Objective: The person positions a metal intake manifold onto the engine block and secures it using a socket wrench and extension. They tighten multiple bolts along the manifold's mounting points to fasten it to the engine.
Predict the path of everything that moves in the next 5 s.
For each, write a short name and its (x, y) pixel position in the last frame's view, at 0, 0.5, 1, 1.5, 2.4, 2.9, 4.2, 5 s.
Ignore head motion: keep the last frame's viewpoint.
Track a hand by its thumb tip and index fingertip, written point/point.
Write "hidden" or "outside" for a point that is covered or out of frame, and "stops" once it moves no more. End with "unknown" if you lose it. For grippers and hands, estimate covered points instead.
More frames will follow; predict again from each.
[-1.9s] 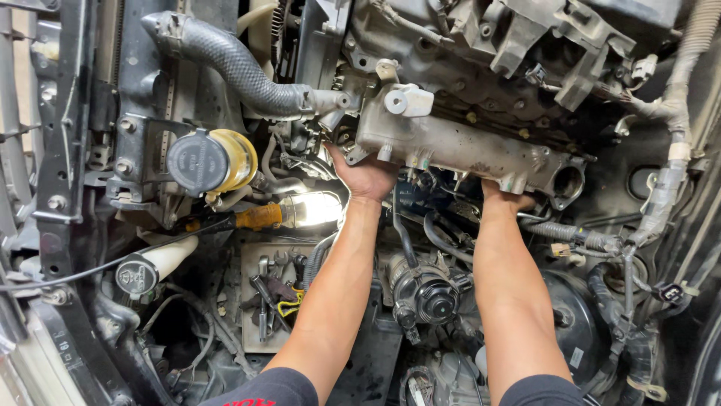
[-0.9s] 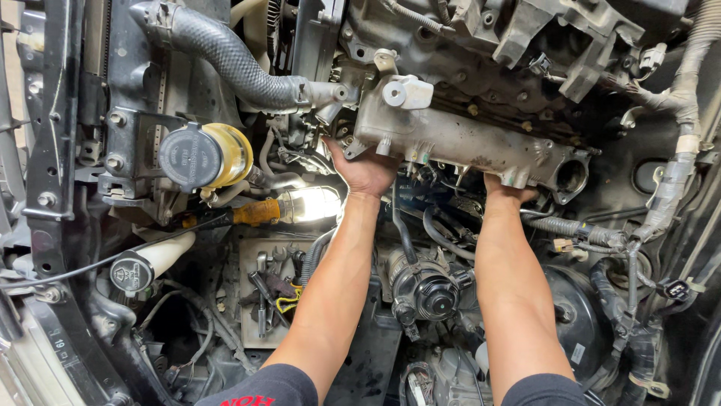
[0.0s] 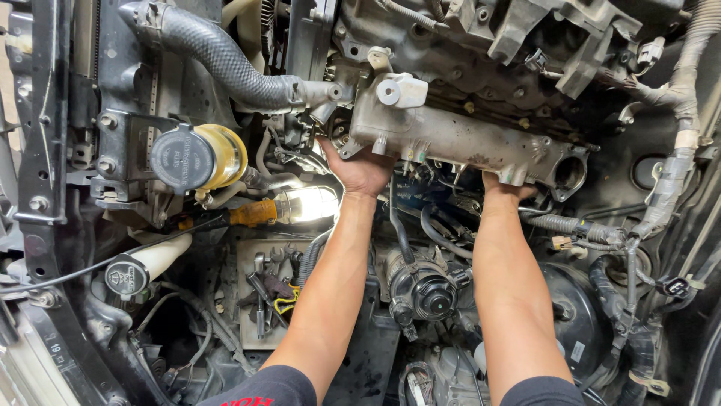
chrome ratchet wrench: (260, 299) (260, 299) (260, 299) (266, 314) (217, 356) (216, 361) outside outside
long socket extension bar: hidden hidden hidden hidden (247, 288) (227, 349) outside outside
left hand: (318, 138)/(369, 115) (315, 136)/(372, 112) (297, 221)/(318, 228) (271, 286)/(263, 280) (220, 291)/(234, 311) (199, 295)/(226, 307) outside outside
right hand: (540, 188)/(523, 145) (548, 182)/(528, 142) (596, 233)/(549, 201) outside (246, 299)/(247, 273) (213, 356)/(230, 335) outside outside

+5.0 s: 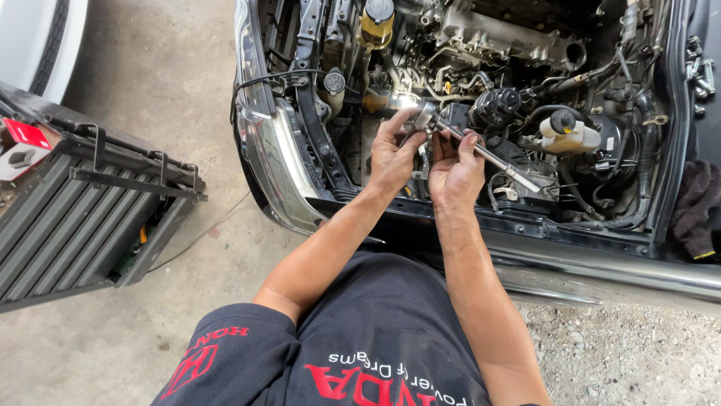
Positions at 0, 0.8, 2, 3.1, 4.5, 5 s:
chrome ratchet wrench: (475, 149) (428, 158) (444, 72) (440, 72) (451, 82) (420, 75)
long socket extension bar: (435, 132) (467, 103) (442, 59) (453, 58) (453, 65) (449, 68)
left hand: (425, 137)/(420, 113) (416, 182)/(409, 184) (452, 73)/(445, 70) (432, 2)/(463, 8) (437, 11)/(461, 9) (436, 4)/(465, 0)
right hand: (477, 136)/(467, 134) (481, 129)/(461, 120) (447, 79)/(440, 85) (450, 65)/(442, 67) (453, 74)/(444, 80) (443, 79)/(445, 80)

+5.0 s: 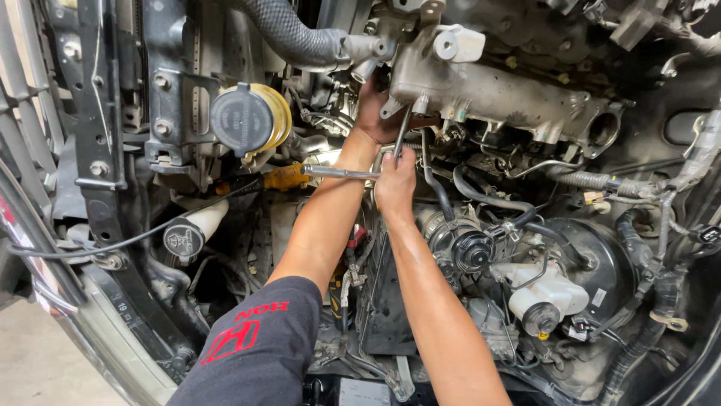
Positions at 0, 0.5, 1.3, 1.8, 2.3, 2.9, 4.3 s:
chrome ratchet wrench: (347, 174) (371, 178) (362, 172) (364, 169) (364, 173) (363, 172) (405, 183)
left hand: (378, 46)/(433, 46) (385, 167)/(365, 177) (353, 169)/(348, 171) (346, 168)/(339, 169) (342, 173)/(337, 174) (342, 172)/(337, 175) (422, 190)/(406, 189)
right hand: (390, 153)/(396, 148) (405, 141)/(401, 146) (414, 130)/(400, 140) (412, 128)/(390, 146) (397, 136)/(381, 147) (395, 139)/(382, 148) (390, 158)/(384, 167)

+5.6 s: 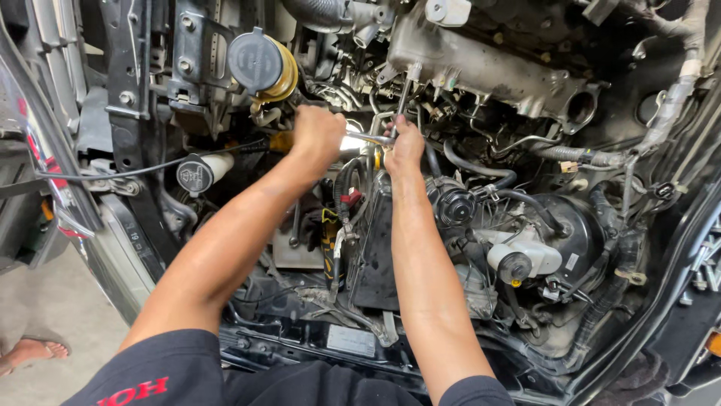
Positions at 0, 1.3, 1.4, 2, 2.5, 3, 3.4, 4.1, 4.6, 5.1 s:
chrome ratchet wrench: (356, 135) (350, 131) (373, 139) (389, 136) (380, 133) (297, 212) (284, 221) (295, 225) (303, 254) (303, 253)
left hand: (335, 133)/(331, 126) (327, 130)/(324, 125) (353, 138)/(344, 129) (397, 133)/(392, 124) (382, 152)/(379, 150) (330, 197)/(317, 202) (299, 218)/(286, 226) (308, 228)/(297, 222) (325, 239)/(311, 226) (329, 236)/(310, 227)
right hand: (402, 110)/(393, 110) (393, 111)/(387, 115) (397, 113)/(392, 117) (393, 107)/(389, 115) (392, 102)/(387, 110) (390, 118)/(386, 114) (388, 121)/(385, 118) (390, 125)/(392, 121) (394, 113)/(385, 113) (389, 111)/(386, 115)

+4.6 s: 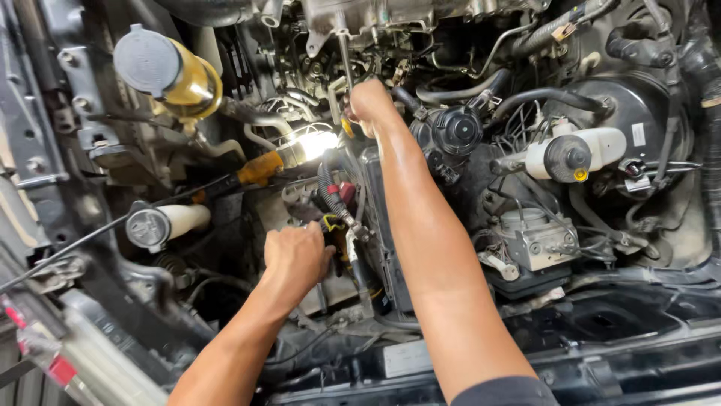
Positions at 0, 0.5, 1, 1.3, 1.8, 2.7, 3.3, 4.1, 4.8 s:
chrome ratchet wrench: (315, 276) (316, 277) (311, 284) (308, 288) (305, 293) (306, 294) (308, 292) (309, 278) (310, 277)
left hand: (333, 248)/(312, 240) (336, 243)/(312, 244) (343, 245)/(323, 245) (346, 246)/(329, 246) (339, 242)/(330, 240) (339, 239)/(325, 239) (339, 238)/(324, 238) (336, 236)/(314, 237) (336, 236)/(314, 235)
right hand: (350, 92)/(342, 97) (345, 94)/(344, 99) (349, 102)/(354, 107) (356, 92)/(351, 96) (355, 93)/(355, 95) (358, 89)/(358, 93) (359, 82)/(353, 92) (353, 88)/(355, 93) (349, 76)/(347, 87)

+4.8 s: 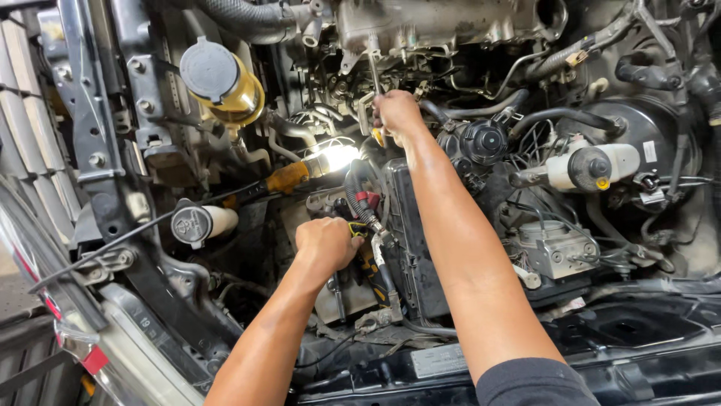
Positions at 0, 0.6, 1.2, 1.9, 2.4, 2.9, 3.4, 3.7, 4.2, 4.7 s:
left hand: (362, 242)/(340, 241) (362, 240)/(341, 241) (363, 241)/(337, 241) (362, 240)/(339, 240) (363, 240)/(341, 242) (359, 238)/(340, 241) (359, 237)/(341, 238) (359, 237)/(339, 238) (355, 218)/(333, 219) (346, 54)/(355, 46)

